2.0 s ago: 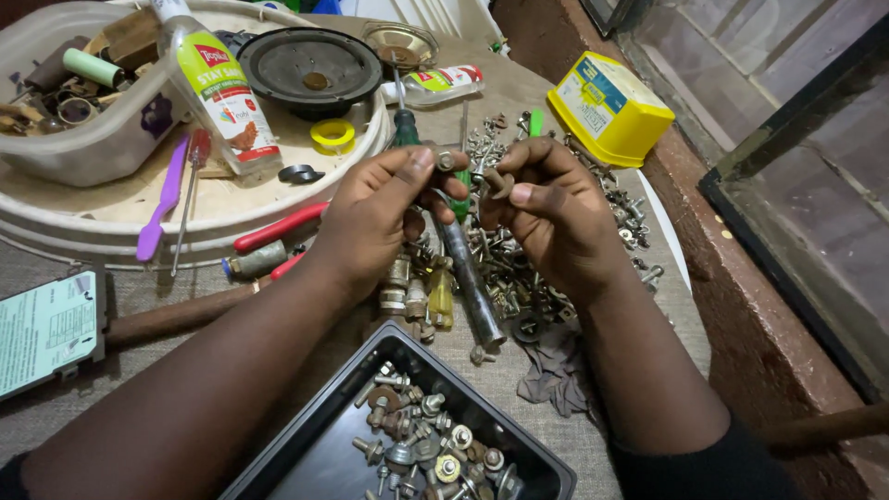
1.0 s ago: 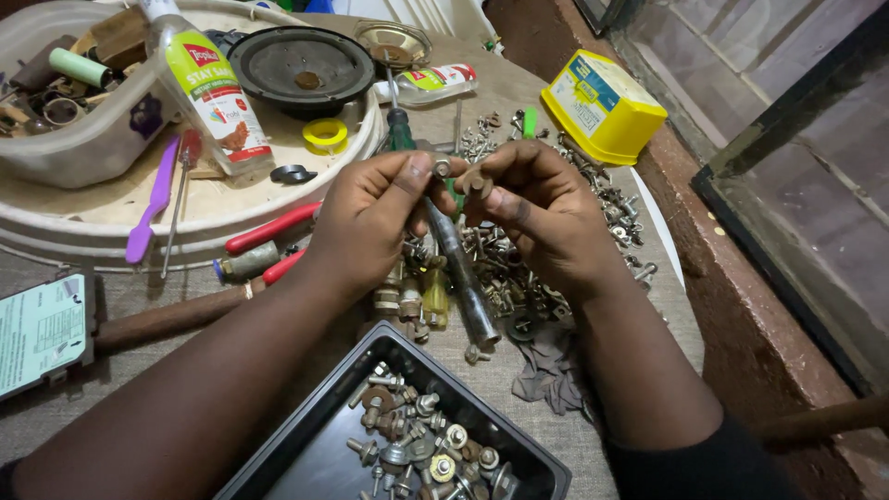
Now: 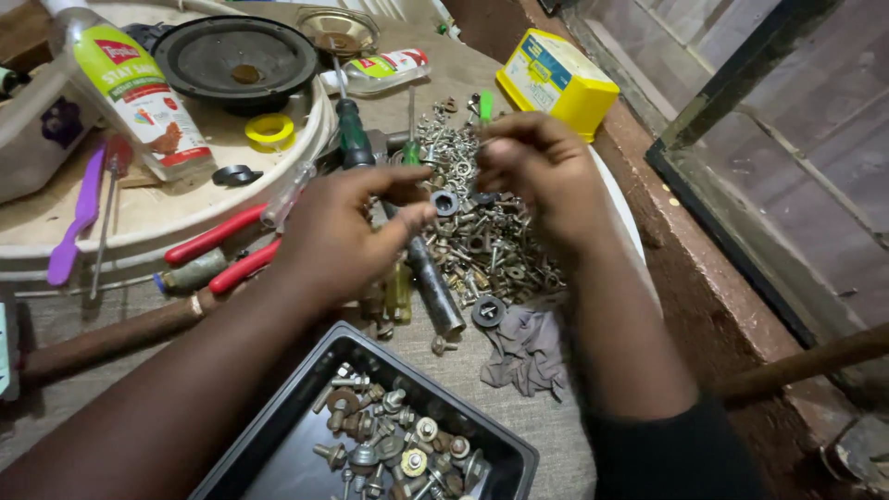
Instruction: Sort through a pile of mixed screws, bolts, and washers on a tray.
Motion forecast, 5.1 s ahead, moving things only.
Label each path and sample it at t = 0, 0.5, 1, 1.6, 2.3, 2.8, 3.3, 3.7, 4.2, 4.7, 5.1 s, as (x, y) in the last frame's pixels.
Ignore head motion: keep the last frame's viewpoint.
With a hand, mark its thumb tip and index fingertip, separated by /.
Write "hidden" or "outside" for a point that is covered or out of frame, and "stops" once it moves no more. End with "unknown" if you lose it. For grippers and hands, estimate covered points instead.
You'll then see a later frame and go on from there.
short bolt with washer: (418, 194) (416, 187) (402, 194) (426, 188) (431, 195) (439, 216) (443, 237) (437, 234) (432, 227) stops
rusty hex nut: hidden hidden hidden (484, 141) (476, 160) (454, 183) (453, 208) (451, 206) (449, 204) (447, 209) (452, 215)
left hand: (432, 212)/(431, 172) (407, 188)/(418, 196) (409, 203)/(420, 170) (421, 205)/(425, 173) (451, 229)/(449, 160) (454, 238)/(444, 198) (450, 261)/(439, 228) (437, 261)/(433, 228) (437, 252)/(431, 215) (437, 250)/(434, 211) (435, 247)/(442, 208)
right hand: (489, 153)/(488, 135) (548, 139)/(537, 135) (521, 195)/(498, 185) (503, 138)/(485, 113) (493, 171)/(475, 135) (471, 197)/(455, 164) (469, 218)/(451, 194) (452, 223)/(431, 222) (454, 212)/(446, 179) (451, 225)/(443, 192) (460, 222)/(441, 200)

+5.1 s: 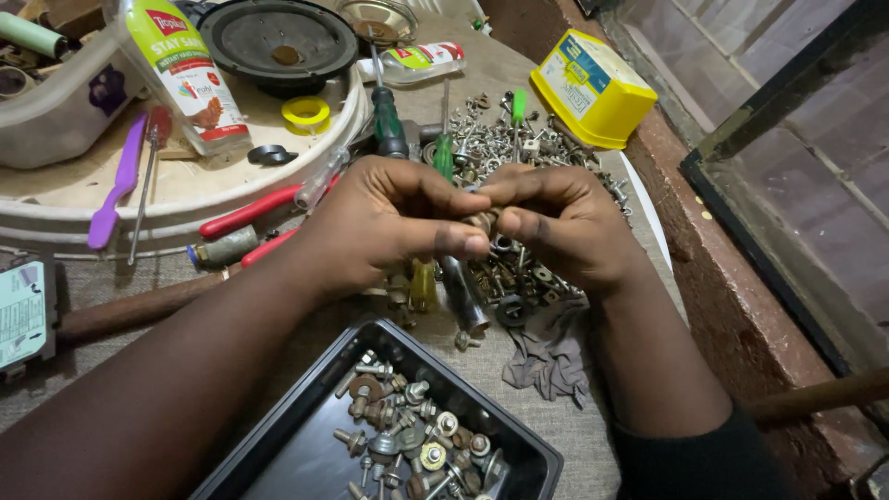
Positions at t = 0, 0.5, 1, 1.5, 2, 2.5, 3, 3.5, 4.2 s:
short bolt with washer: (476, 224) (478, 230) (476, 226) (469, 214) (463, 167) (461, 168) (463, 178) (462, 176) (470, 187)
rusty hex nut: (493, 215) (493, 209) (489, 214) (487, 182) (483, 170) (474, 164) (476, 175) (477, 174) (484, 185)
left hand: (475, 246)/(485, 207) (476, 255)/(476, 219) (471, 247)/(480, 213) (466, 239)/(472, 202) (460, 177)/(463, 146) (464, 183)/(456, 160) (468, 196)/(461, 175) (467, 193)/(457, 174) (475, 205)/(463, 189)
right hand: (501, 222)/(483, 198) (501, 217)/(485, 192) (530, 183)/(479, 219) (499, 190)/(475, 167) (499, 179)/(484, 157) (487, 184)/(490, 151) (494, 173)/(481, 178) (493, 183)/(465, 164) (500, 176)/(481, 219)

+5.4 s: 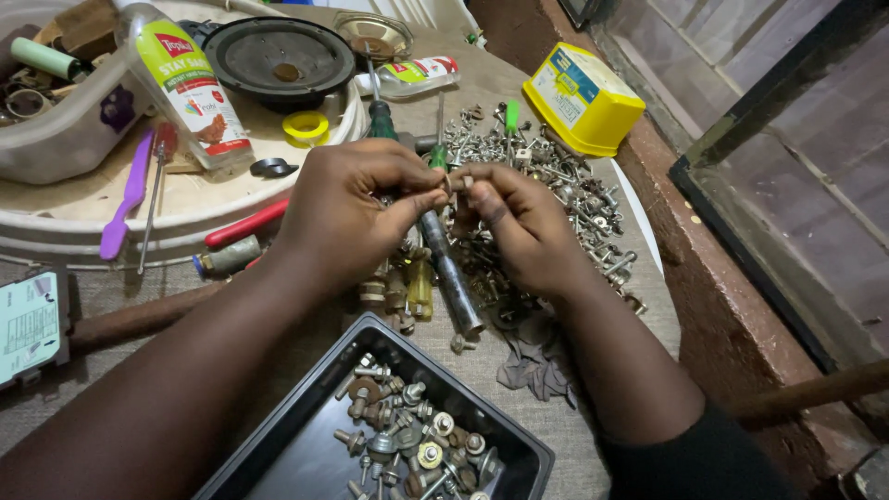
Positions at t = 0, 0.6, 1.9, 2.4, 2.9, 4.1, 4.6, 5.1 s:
right hand: (475, 192)/(450, 183) (475, 212)/(470, 198) (511, 190)/(503, 186) (508, 189)/(504, 193) (544, 171)/(537, 168) (551, 233)/(549, 234) (543, 204)/(540, 180) (531, 202)/(527, 179)

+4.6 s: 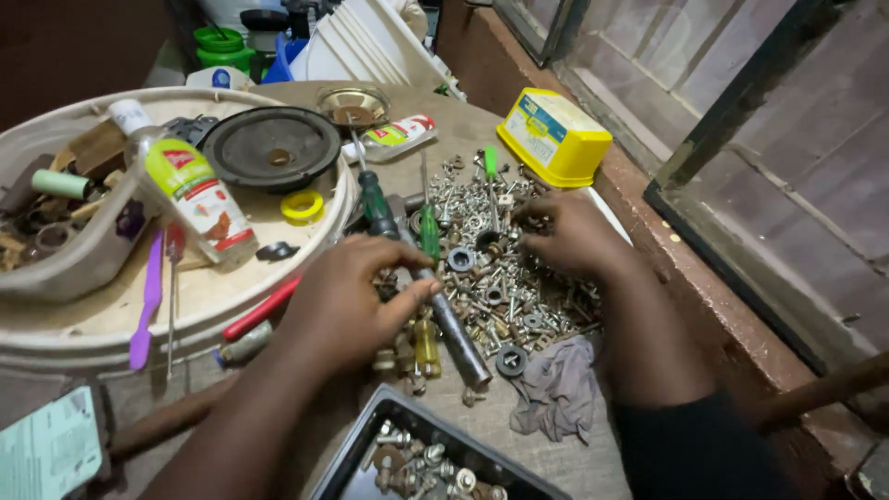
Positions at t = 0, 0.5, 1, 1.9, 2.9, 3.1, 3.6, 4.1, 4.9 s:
left hand: (429, 287)/(432, 269) (436, 281)/(438, 266) (437, 296)/(437, 280) (449, 328)/(457, 275) (424, 249)/(420, 214) (408, 235)/(404, 215) (413, 249)/(424, 231) (420, 274)/(426, 246) (421, 276)/(433, 251)
right hand: (522, 242)/(516, 220) (510, 245)/(503, 224) (509, 217)/(500, 204) (552, 213)/(541, 191) (441, 218)/(425, 211) (422, 220)/(405, 216) (421, 233)/(410, 227) (536, 215)/(520, 203) (517, 202)/(510, 196)

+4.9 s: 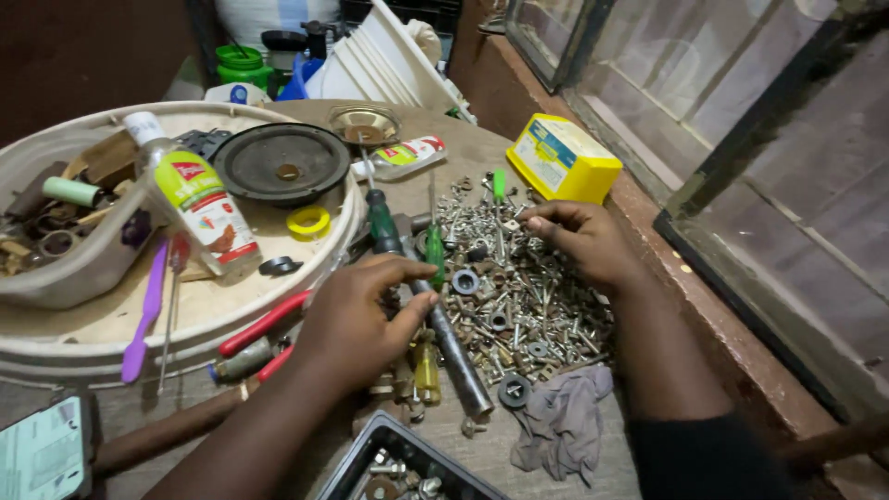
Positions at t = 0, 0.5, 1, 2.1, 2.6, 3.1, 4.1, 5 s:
left hand: (427, 295)/(440, 269) (433, 271)/(440, 247) (429, 272)/(423, 246) (431, 293)/(432, 264) (425, 305)/(432, 285) (426, 319)/(436, 307) (431, 329)/(443, 318) (438, 333)/(447, 323)
right hand: (527, 223)/(520, 217) (440, 259)/(434, 244) (523, 210)/(525, 205) (500, 245)/(493, 229) (532, 299)/(532, 290) (534, 291)/(543, 292) (498, 330)/(497, 322) (482, 329)/(482, 321)

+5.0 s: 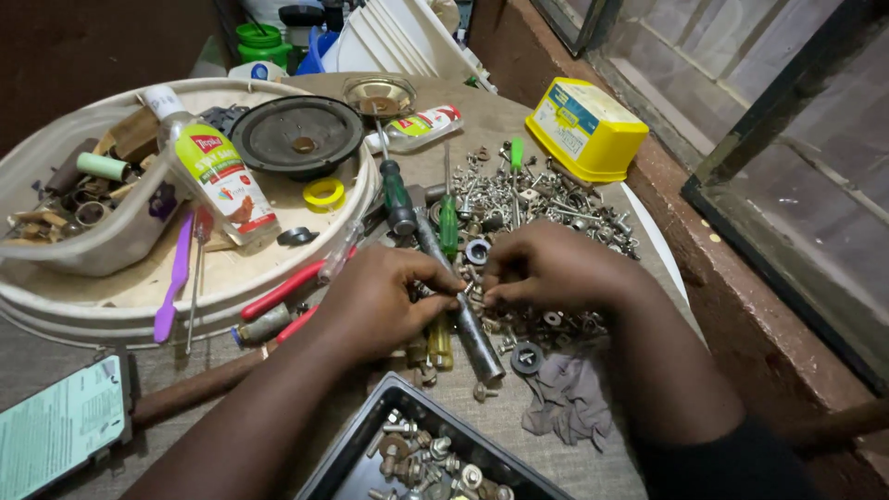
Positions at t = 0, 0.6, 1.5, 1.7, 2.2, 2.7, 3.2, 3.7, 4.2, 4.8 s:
right hand: (496, 305)/(496, 297) (525, 283)/(531, 280) (576, 272)/(574, 270) (565, 285)/(572, 275) (576, 247)/(584, 248) (535, 254)/(539, 232) (535, 252)/(527, 225) (536, 259)/(519, 235) (549, 222)/(541, 208) (571, 232)/(551, 218)

